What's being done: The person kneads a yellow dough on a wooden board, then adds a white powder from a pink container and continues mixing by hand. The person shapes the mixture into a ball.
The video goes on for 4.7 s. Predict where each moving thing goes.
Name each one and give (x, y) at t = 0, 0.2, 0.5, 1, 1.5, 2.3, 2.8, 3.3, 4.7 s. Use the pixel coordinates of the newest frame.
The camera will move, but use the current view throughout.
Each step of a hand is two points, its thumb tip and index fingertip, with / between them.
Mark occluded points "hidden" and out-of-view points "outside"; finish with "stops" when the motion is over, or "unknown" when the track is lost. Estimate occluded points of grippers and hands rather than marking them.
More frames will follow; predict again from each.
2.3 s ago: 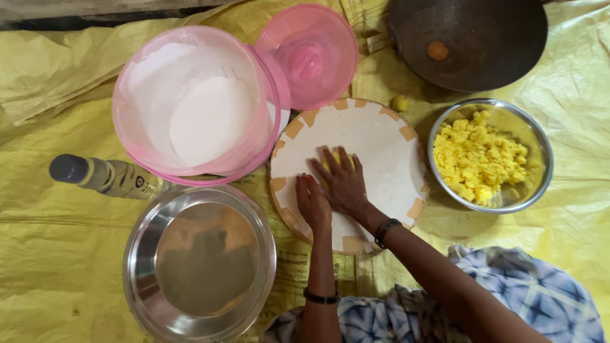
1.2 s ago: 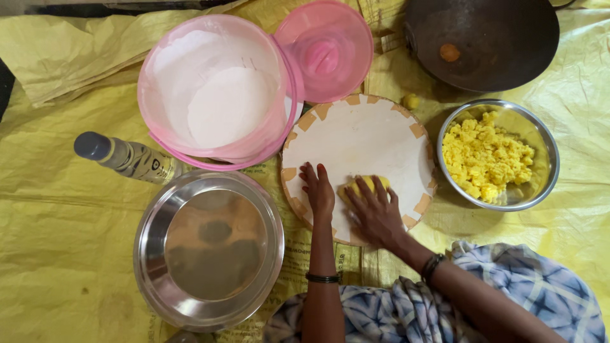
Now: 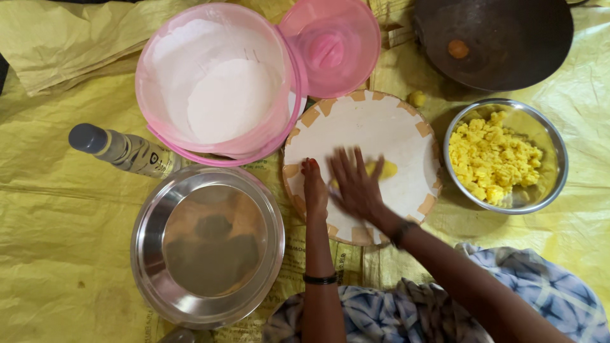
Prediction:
smooth lump of yellow dough: (365, 174) (354, 152) (361, 167) (363, 172) (362, 173) (360, 154) (369, 196) (354, 153) (379, 176)
left hand: (312, 161)/(307, 159) (309, 162)/(305, 160) (308, 162)/(306, 160) (312, 160)/(304, 158) (314, 161)/(306, 159) (314, 161)/(306, 157) (311, 162)/(308, 157) (294, 161)/(292, 157) (302, 159)/(293, 159)
right hand: (327, 188)/(331, 158) (312, 134)/(322, 107) (322, 180)/(316, 154) (350, 160)/(349, 133) (355, 165)/(351, 140) (329, 131)/(330, 108) (340, 224)/(339, 195) (309, 142)/(315, 116) (360, 196)/(355, 173)

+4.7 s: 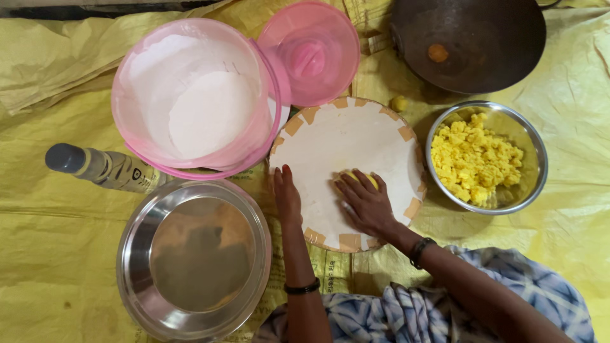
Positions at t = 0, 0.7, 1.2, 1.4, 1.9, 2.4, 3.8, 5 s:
smooth lump of yellow dough: (360, 181) (345, 170) (343, 156) (337, 152) (353, 193) (341, 165) (355, 200) (360, 180)
left hand: (285, 167)/(277, 168) (291, 166)/(277, 167) (292, 166)/(279, 167) (293, 165)/(280, 166) (295, 165)/(281, 166) (298, 165)/(281, 165) (291, 166)/(276, 167) (301, 165)/(278, 166)
right hand: (343, 202)/(337, 179) (330, 177)/(323, 153) (303, 153)/(309, 126) (297, 139)/(298, 114) (340, 226)/(333, 192) (334, 140)/(331, 118) (312, 226)/(312, 205) (350, 193)/(341, 168)

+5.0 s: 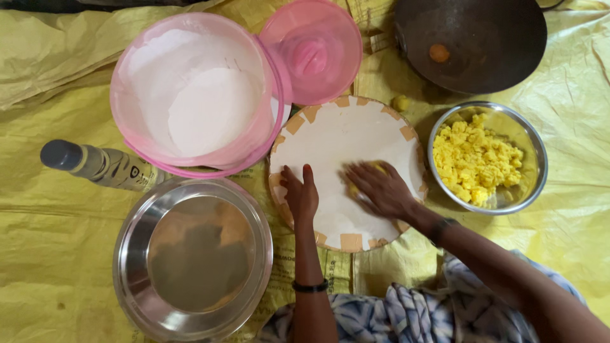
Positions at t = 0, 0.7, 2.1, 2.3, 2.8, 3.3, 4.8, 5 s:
smooth lump of yellow dough: (366, 182) (367, 194) (373, 171) (372, 185) (343, 175) (356, 198) (368, 173) (363, 177)
right hand: (355, 195)/(347, 170) (345, 222)/(339, 195) (372, 137)/(369, 120) (373, 169)/(374, 150) (324, 160)/(326, 135) (332, 218)/(331, 190) (351, 151)/(354, 143) (344, 165)/(352, 146)

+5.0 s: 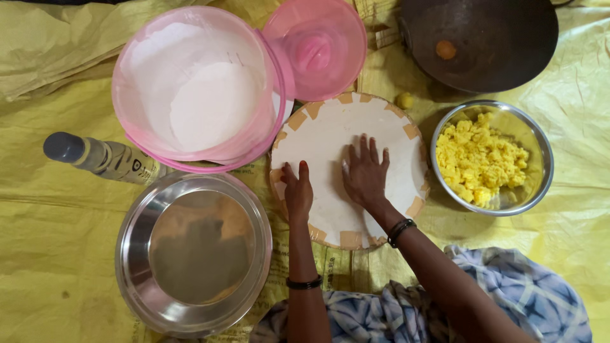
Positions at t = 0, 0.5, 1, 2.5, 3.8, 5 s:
smooth lump of yellow dough: (364, 176) (365, 183) (316, 130) (320, 127) stops
steel bowl of crumbly yellow dough: (492, 157) (492, 157) (492, 157) (507, 156) (368, 170) (315, 198)
left hand: (303, 162)/(286, 164) (300, 161)/(285, 162) (286, 161)/(278, 159) (465, 175)/(457, 183) (326, 198)/(307, 167) (279, 213)/(258, 177)
right hand: (345, 164)/(353, 145) (347, 180)/(350, 177) (299, 155)/(308, 119) (539, 151)/(547, 139) (370, 209)/(380, 142) (350, 173)/(361, 158)

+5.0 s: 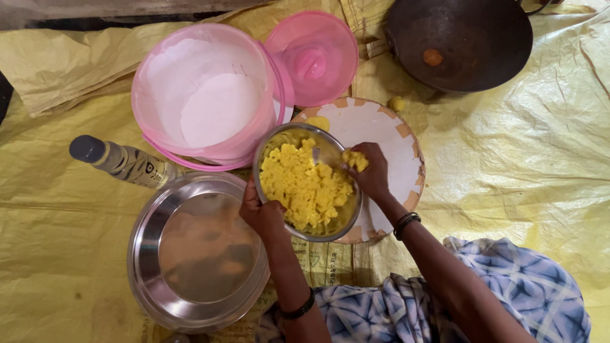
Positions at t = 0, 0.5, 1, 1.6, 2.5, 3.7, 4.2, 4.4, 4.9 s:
steel bowl of crumbly yellow dough: (307, 182) (297, 185) (297, 185) (299, 184) (299, 180) (296, 186) (294, 186) (294, 186) (291, 192)
left hand: (277, 202)/(258, 169) (268, 205)/(250, 170) (267, 204)/(248, 173) (268, 202)/(251, 168) (269, 200)/(253, 165) (267, 203)/(251, 166) (267, 204)/(252, 165) (267, 203)/(250, 165) (263, 207)/(245, 172)
right hand: (343, 167)/(353, 153) (358, 152)/(363, 148) (290, 176)/(284, 149) (310, 230)/(300, 181) (326, 171)/(333, 151) (344, 144)/(351, 147) (332, 159)/(328, 150) (317, 211)/(307, 175) (321, 205)/(318, 187)

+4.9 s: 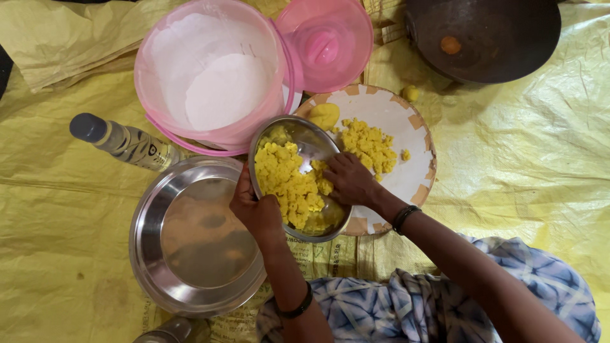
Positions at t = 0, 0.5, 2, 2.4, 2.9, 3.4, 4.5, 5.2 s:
steel bowl of crumbly yellow dough: (300, 178) (290, 183) (506, 140) (498, 145) stops
portion of yellow dough crumbs: (369, 147) (363, 150) (374, 145) (373, 146) (355, 155) stops
left hand: (270, 193)/(251, 155) (259, 209)/(238, 168) (458, 143)/(448, 121) (368, 170)/(350, 149) (304, 174)/(303, 169) (316, 164)/(307, 160) (314, 150)/(308, 146) (304, 146)/(300, 139)
right hand: (328, 192)/(326, 174) (355, 151)/(350, 143) (376, 191)/(374, 193) (403, 167)/(394, 159) (356, 118)/(365, 105) (339, 170)/(347, 142) (334, 139)/(340, 121) (368, 117)/(365, 113)

